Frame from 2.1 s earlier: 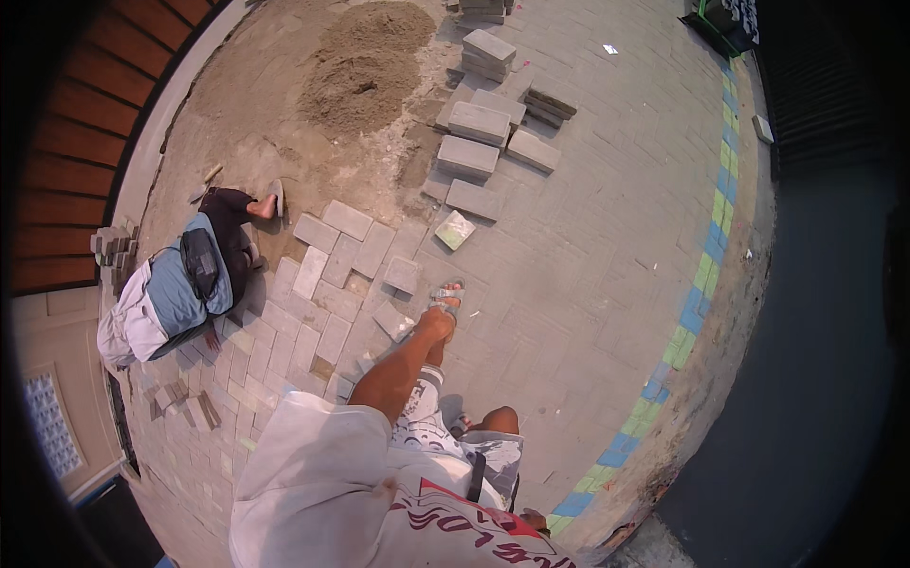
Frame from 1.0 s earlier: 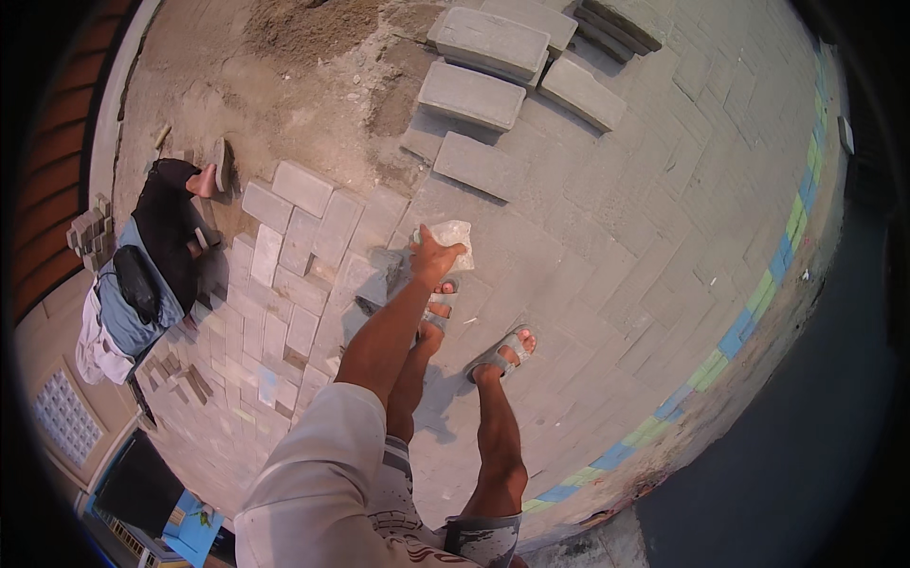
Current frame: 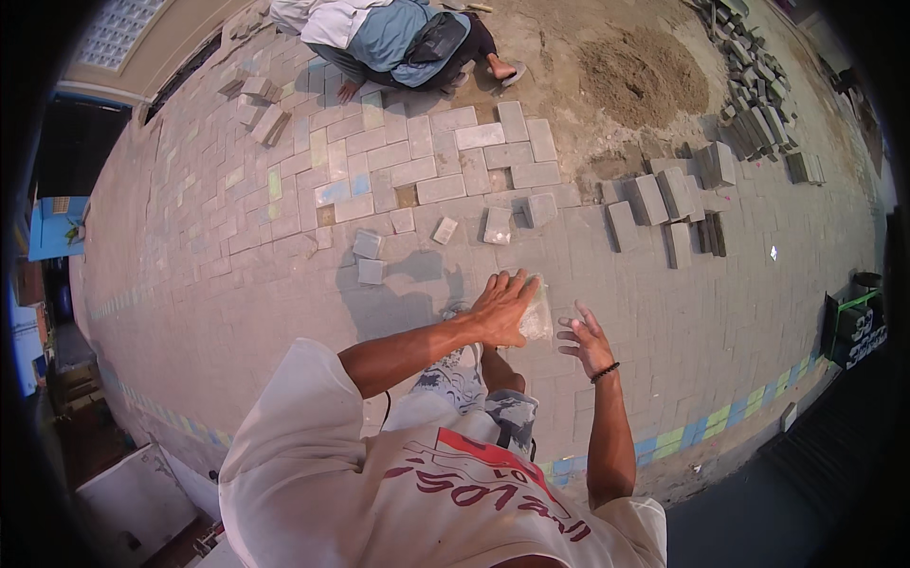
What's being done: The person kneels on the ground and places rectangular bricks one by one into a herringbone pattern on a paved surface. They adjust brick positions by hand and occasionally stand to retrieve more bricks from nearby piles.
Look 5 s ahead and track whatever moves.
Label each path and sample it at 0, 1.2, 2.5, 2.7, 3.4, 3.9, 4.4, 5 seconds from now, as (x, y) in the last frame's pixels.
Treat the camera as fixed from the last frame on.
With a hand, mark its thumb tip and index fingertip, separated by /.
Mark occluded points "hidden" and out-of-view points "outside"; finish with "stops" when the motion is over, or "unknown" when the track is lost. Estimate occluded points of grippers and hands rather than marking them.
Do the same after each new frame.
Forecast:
half brick with green paint: (533, 312) (252, 260) (330, 211) stops
left hand: (515, 340)/(532, 278) (248, 265)/(267, 264) (320, 214)/(322, 209) (331, 222)/(334, 216) (331, 229)/(326, 207) (331, 229)/(336, 201) (327, 230)/(335, 205) (333, 224)/(333, 203)
right hand: (573, 325)/(575, 311) (259, 262)/(273, 255) (347, 223)/(332, 201) (346, 223)/(329, 205) (366, 198)/(375, 183) (376, 218)/(379, 204) stops

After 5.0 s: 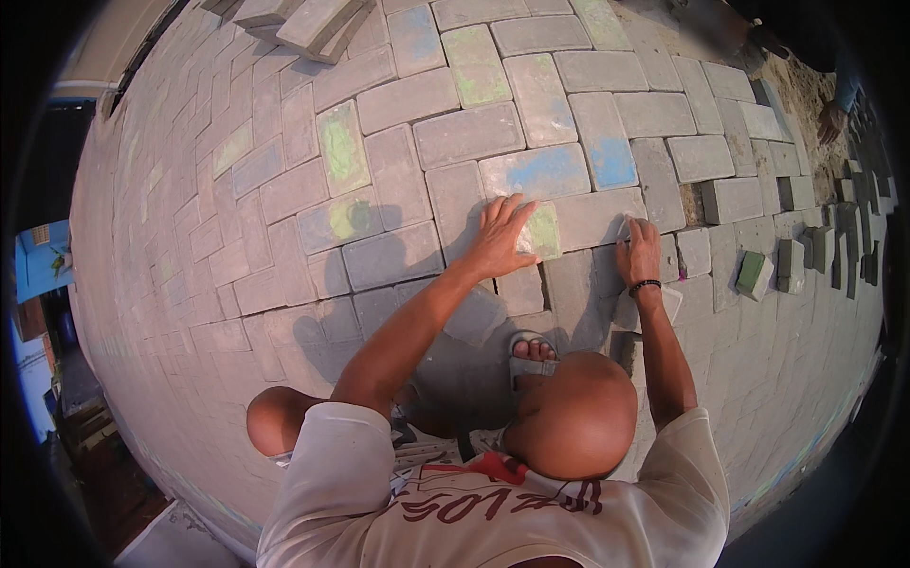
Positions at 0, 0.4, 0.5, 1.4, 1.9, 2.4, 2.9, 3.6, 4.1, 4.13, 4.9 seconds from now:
half brick with green paint: (535, 231) (518, 235) (520, 234) (528, 266) (571, 311) (600, 334) stops
left hand: (523, 255)/(523, 205) (475, 264)/(453, 210) (478, 265)/(456, 208) (470, 273)/(466, 219) (446, 240)/(441, 216) (356, 329)/(353, 300) (355, 536)/(343, 500) outside/(744, 564) (349, 567)/(341, 545) (330, 559)/(324, 539) (137, 370)/(150, 364)
right hand: (619, 244)/(624, 218) (540, 266)/(510, 210) (541, 264)/(504, 210) (550, 297)/(520, 237) (561, 338)/(554, 301) (613, 477)/(638, 431) outside (688, 564)/(694, 551) (749, 509)/(750, 501) (753, 503)/(753, 495) (603, 425)/(618, 388)

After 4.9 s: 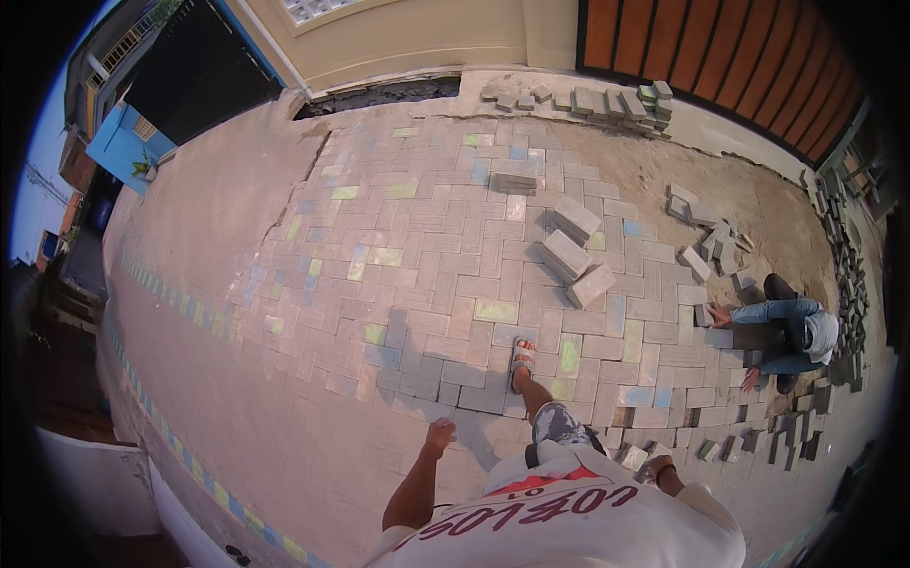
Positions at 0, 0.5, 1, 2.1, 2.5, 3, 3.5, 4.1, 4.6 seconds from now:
plain gray half brick: (663, 89) (663, 89) (663, 89) (663, 89) (663, 89) (663, 89) (663, 88) (663, 91) (555, 78)
left hand: (454, 425)/(453, 423) (392, 345)/(391, 347) (349, 223)/(349, 226) (443, 101)/(442, 107) (463, 76)/(464, 80) (483, 73)/(482, 79) (464, 94)/(463, 98) (485, 80)/(480, 86) (519, 64)/(514, 73)
right hand: (641, 481)/(646, 472) (587, 263)/(585, 261) (521, 289)/(525, 295) (506, 188)/(508, 192) (533, 125)/(535, 125) (568, 144)/(583, 155) (654, 98)/(674, 108) (655, 99)/(671, 112) (544, 86)/(559, 101)

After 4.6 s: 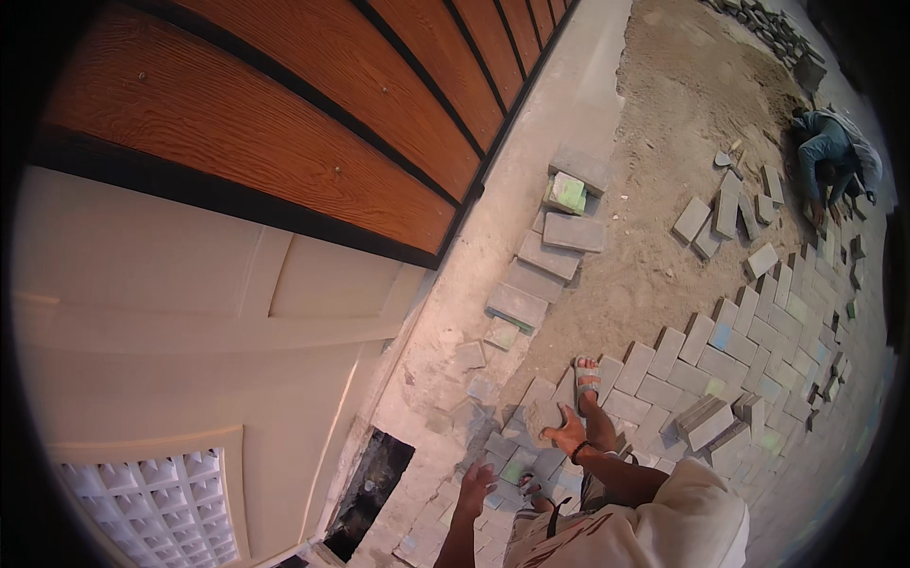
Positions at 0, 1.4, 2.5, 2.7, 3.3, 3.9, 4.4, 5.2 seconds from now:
plain gray half brick: (545, 420) outside (810, 525) (828, 498) hidden (851, 433) (825, 406) (805, 393)
left hand: (488, 468)/(483, 460) outside (806, 525)/(805, 506) (823, 498)/(820, 480) unknown
right hand: (541, 433)/(558, 401) outside outside outside unknown

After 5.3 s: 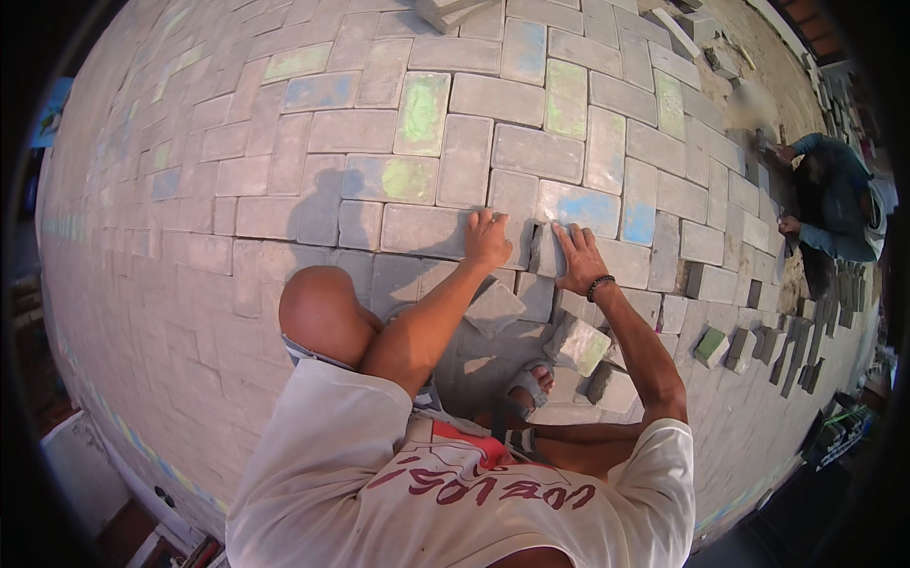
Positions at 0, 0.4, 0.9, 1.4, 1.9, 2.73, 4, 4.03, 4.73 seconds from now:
left hand: (506, 246)/(505, 219) (503, 273)/(520, 227) (494, 271)/(516, 232) (495, 267)/(514, 231) (487, 272)/(505, 240) (522, 213)/(537, 198) (532, 210)/(537, 206) (531, 210)/(537, 205) (547, 200)/(559, 184)
right hand: (560, 282)/(554, 224) (562, 283)/(553, 225) (563, 281)/(553, 225) (567, 244)/(577, 200) (531, 218)/(550, 191) (552, 234)/(567, 219) (553, 212)/(575, 196) (554, 212)/(578, 196) (610, 205)/(643, 199)

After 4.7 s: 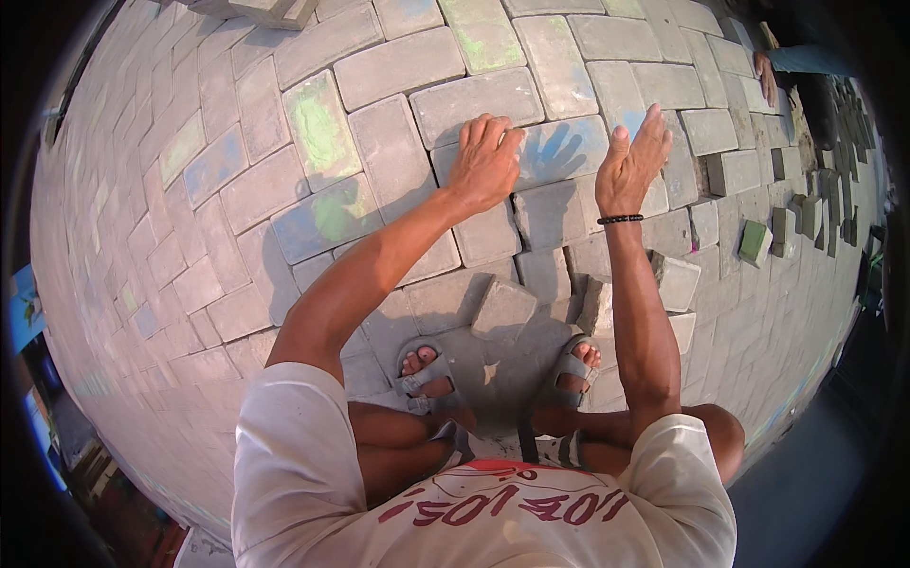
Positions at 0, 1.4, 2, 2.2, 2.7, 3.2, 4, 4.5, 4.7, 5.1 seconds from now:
half brick with green paint: (597, 305) (622, 312) (624, 310) (616, 306) (592, 247) (581, 226) (613, 237) (561, 207) (563, 182) (565, 201)
left hand: (518, 160)/(525, 134) (595, 191)/(584, 140) (567, 166)/(552, 121) (507, 148)/(475, 114) (492, 173)/(490, 145) (502, 196)/(511, 189) (507, 191)/(512, 189) (461, 168)/(471, 144) (472, 163)/(480, 137) (482, 178)/(481, 139)
right hand: (598, 138)/(636, 114) (589, 345)/(589, 298) (591, 336)/(583, 289) (597, 327)/(594, 274) (583, 274)/(608, 202) (578, 256)/(609, 190) (596, 269)/(634, 202) (568, 240)/(580, 174) (560, 217)/(573, 154) (567, 239)/(573, 181)

